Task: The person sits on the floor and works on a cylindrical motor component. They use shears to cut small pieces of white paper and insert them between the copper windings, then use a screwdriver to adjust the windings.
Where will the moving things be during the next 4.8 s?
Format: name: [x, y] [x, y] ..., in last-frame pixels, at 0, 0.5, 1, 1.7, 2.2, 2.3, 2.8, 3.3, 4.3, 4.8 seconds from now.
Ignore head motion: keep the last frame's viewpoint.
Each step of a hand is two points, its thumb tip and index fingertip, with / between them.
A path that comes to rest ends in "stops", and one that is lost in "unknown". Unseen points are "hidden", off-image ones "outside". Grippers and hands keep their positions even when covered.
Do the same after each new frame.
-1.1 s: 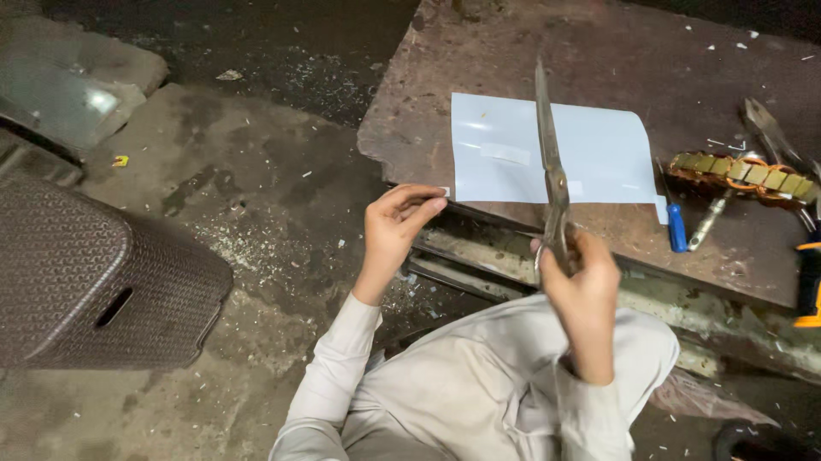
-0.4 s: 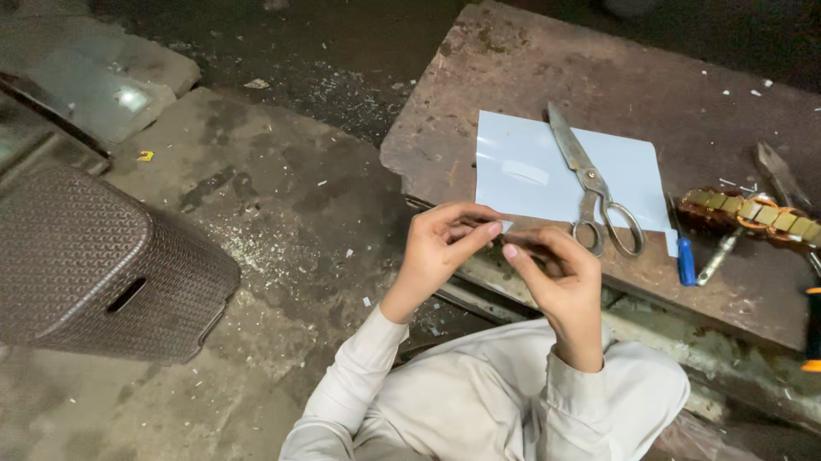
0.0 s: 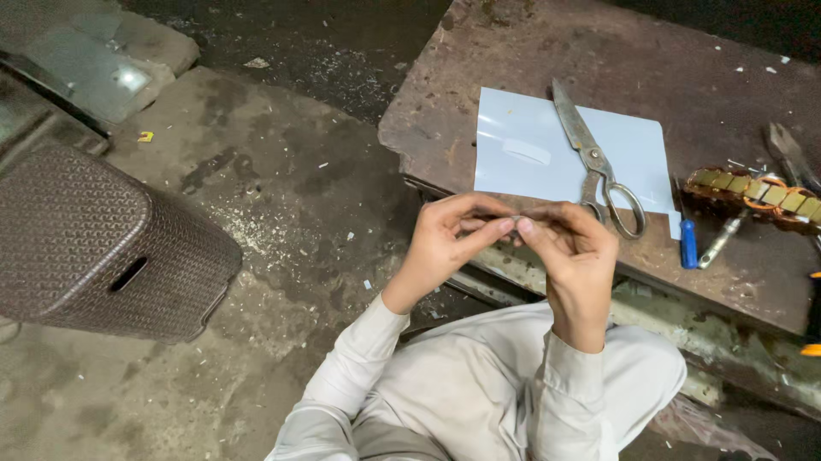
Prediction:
small white paper piece: [516, 220] [510, 225] [514, 222] [511, 232] [489, 214] [488, 218] [512, 217] [557, 222] [595, 224] [629, 248]
left hand: [504, 224]/[509, 210] [500, 234]/[501, 226] [501, 226]/[504, 217] [500, 236]/[499, 228] [479, 212]/[478, 203] [478, 221]/[480, 207] [496, 220]/[497, 190] [536, 233]/[543, 210] [547, 209]/[543, 200] [599, 231]/[595, 225]
right hand: [524, 224]/[529, 213] [515, 230]/[526, 223] [516, 226]/[523, 220] [513, 232]/[522, 230] [490, 229]/[496, 212] [491, 231]/[497, 215] [516, 225]/[523, 207] [556, 230]/[561, 211] [682, 275]/[692, 270] [668, 281]/[682, 265]

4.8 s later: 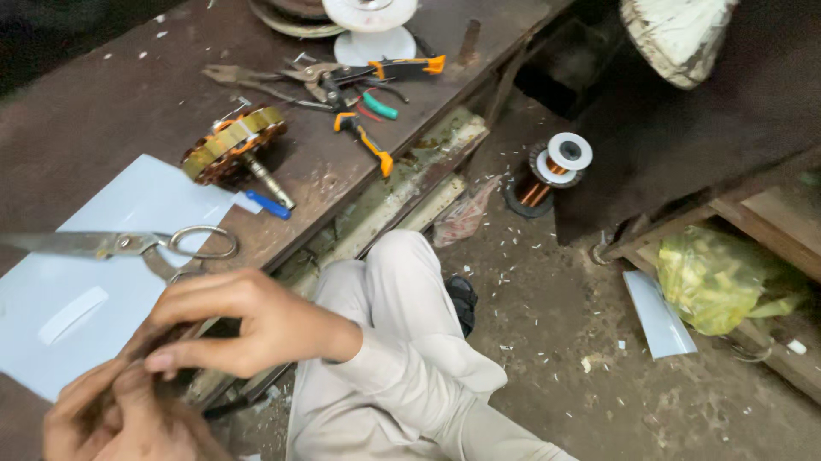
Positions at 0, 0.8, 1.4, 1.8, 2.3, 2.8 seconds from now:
small white paper piece: [141, 364] [253, 159] [236, 163] [232, 162] [231, 165] [218, 166]
copper-wound motor stator with shaft: [235, 145] [262, 157] [259, 162] stops
left hand: [133, 365]/[127, 364] [243, 177]/[226, 138] [227, 173]/[210, 145] [227, 175]/[209, 146] [226, 180]/[204, 150] [233, 172]/[189, 147]
right hand: [163, 366]/[152, 346] [272, 162]/[267, 155] [269, 175]/[246, 162] [254, 177]/[236, 166] [252, 189]/[224, 172] [227, 189]/[211, 129]

